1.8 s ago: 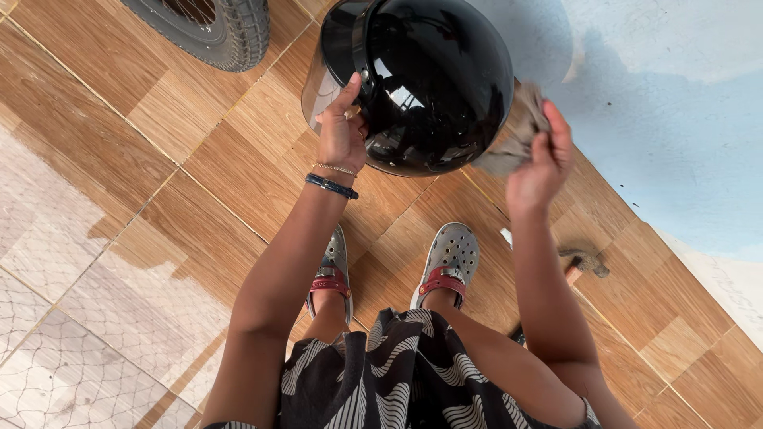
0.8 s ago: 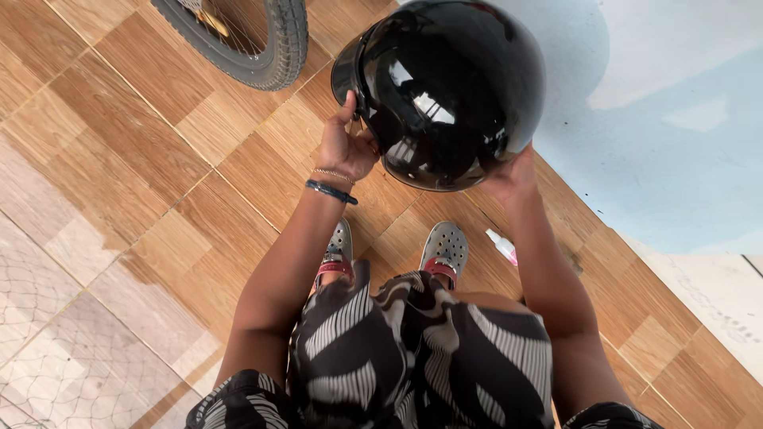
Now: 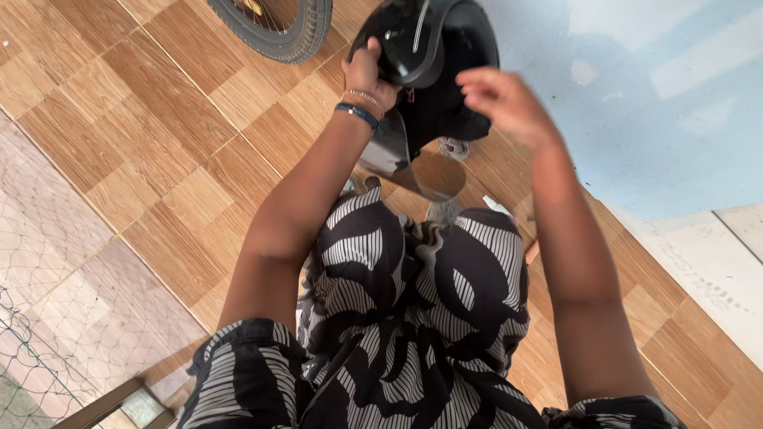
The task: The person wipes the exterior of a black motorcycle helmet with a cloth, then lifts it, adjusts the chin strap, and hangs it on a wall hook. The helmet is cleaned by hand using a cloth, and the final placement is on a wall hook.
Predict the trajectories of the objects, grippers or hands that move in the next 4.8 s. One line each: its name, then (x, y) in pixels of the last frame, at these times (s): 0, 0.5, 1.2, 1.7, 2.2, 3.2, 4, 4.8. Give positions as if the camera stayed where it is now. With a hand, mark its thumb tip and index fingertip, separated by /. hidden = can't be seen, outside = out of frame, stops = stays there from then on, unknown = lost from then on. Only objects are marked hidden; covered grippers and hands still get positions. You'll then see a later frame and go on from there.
black motorcycle helmet with visor: (427, 81) (442, 92) (444, 118) (450, 131) (418, 151) (414, 161) (403, 170) (397, 164)
left hand: (377, 44)/(344, 61) (370, 77)/(388, 74) (382, 85)/(390, 81) (441, 113)/(451, 92) (448, 124)/(436, 113) (412, 167)/(409, 151) (404, 177)/(409, 165) (405, 167)/(408, 164)
right hand: (467, 97)/(460, 73) (429, 111)/(428, 106) (482, 75)/(475, 71) (474, 89)/(473, 92) (450, 118)/(452, 121) (479, 118)/(479, 122) (469, 118)/(479, 106) (427, 146)/(415, 131)

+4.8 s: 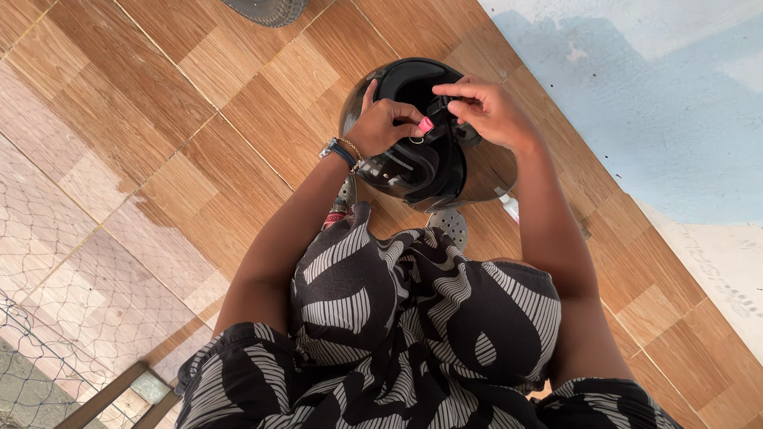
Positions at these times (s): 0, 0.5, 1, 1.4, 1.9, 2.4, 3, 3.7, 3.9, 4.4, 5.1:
black motorcycle helmet with visor: (412, 131) (411, 135) (413, 135) (413, 134) (415, 126) (457, 109) (657, 70) outside outside outside outside
left hand: (422, 133)/(425, 130) (422, 140)/(427, 134) (424, 140)/(428, 133) (425, 142)/(431, 113) (424, 142)/(427, 117) (429, 131)/(440, 123) (681, 42)/(725, 17) outside outside outside outside
right hand: (449, 111)/(435, 92) (452, 120)/(442, 113) (440, 127)/(431, 119) (444, 107)/(436, 107) (463, 81)/(453, 80) (496, 91)/(491, 61) (735, 77)/(740, 20) outside outside outside outside

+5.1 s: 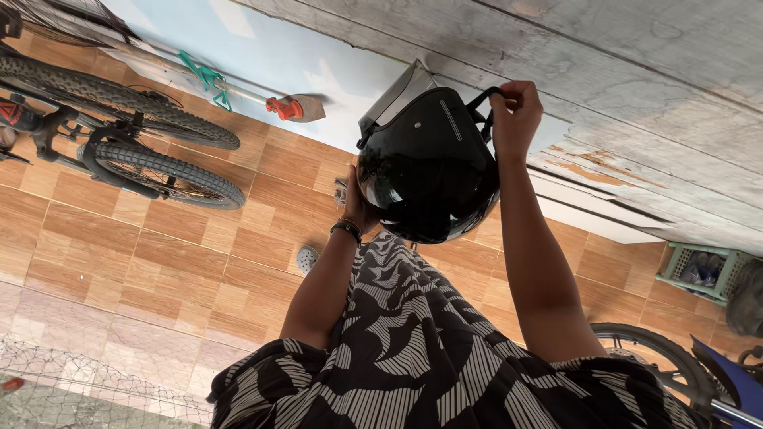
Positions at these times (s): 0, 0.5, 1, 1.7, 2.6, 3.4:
black motorcycle helmet with visor: (428, 164) (433, 148) (433, 151) (429, 144) (435, 134) (454, 109)
left hand: (349, 163)/(381, 160) (351, 173)/(393, 173) (356, 184)/(395, 183) (373, 193)/(404, 197) (364, 158)/(353, 167) (444, 124)/(446, 75)
right hand: (495, 93)/(500, 89) (497, 64)/(500, 63) (490, 64)/(492, 62) (479, 96)/(483, 89) (500, 98)/(504, 86) (470, 125)/(496, 90)

